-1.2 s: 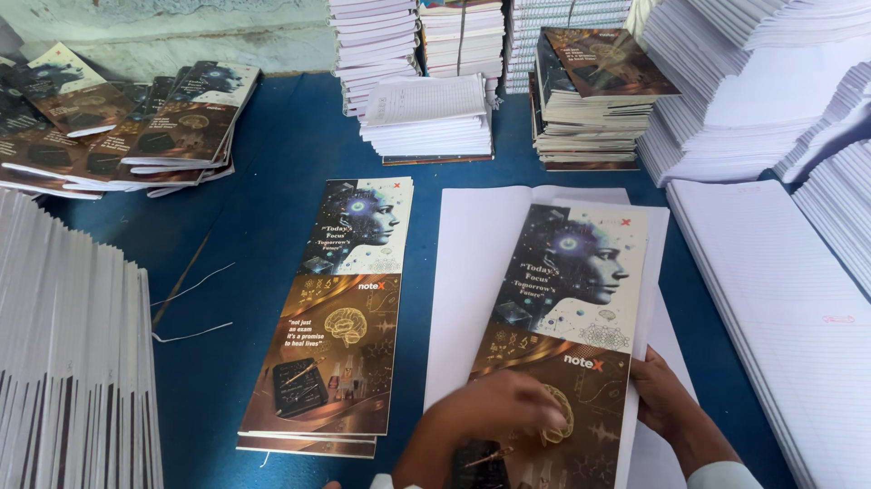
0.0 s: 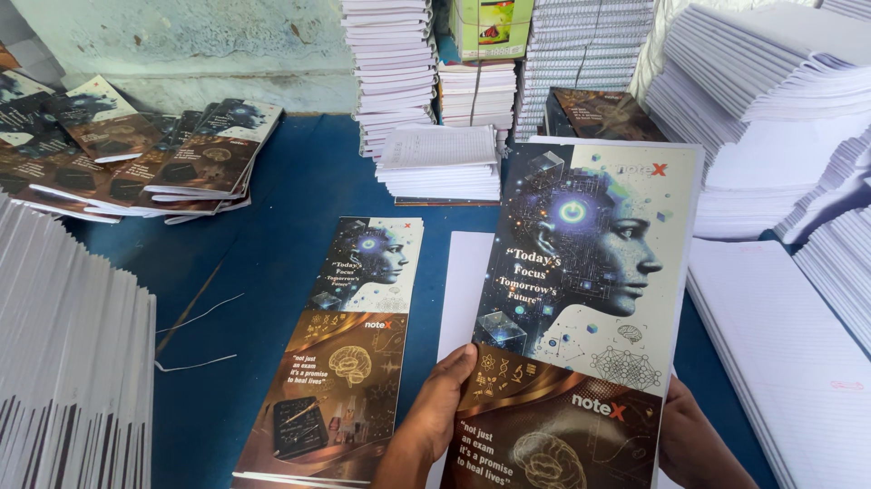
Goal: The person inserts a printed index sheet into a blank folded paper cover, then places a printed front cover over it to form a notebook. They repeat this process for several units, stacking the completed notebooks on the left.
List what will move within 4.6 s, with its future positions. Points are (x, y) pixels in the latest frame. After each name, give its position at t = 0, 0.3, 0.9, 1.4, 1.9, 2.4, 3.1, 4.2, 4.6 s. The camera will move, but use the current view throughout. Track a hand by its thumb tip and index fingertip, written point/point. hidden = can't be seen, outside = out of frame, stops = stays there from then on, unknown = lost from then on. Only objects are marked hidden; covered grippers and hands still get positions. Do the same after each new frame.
notebook with printed noteX cover: (574, 380) (572, 381) (573, 381) (575, 382) (581, 380) (569, 381) (546, 351) (572, 379) (590, 370)
left hand: (469, 342)/(495, 357) (468, 342)/(493, 354) (471, 342)/(491, 353) (478, 346)/(496, 357) (499, 357)/(509, 363) (508, 374)/(507, 370) (484, 349)/(490, 341) (515, 370)/(515, 363) (521, 401)/(519, 370)
right hand: (632, 393)/(616, 369) (630, 392)/(612, 371) (632, 392)/(611, 374) (629, 396)/(612, 378) (627, 404)/(612, 386) (622, 396)/(606, 383) (607, 414)/(601, 420) (632, 365)/(628, 341) (655, 360)/(652, 340)

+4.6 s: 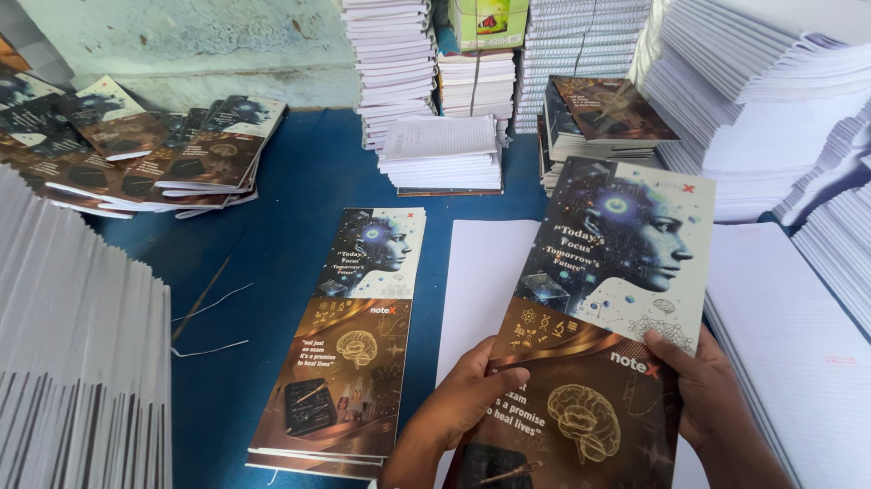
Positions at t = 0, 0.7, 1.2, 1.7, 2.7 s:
notebook with printed noteX cover: (593, 345) (552, 332) (225, 352) outside outside
left hand: (527, 373)/(525, 346) (467, 398)/(467, 344) outside/(45, 438) unknown
right hand: (656, 335)/(653, 317) (626, 298)/(612, 281) (356, 271)/(355, 231) outside outside

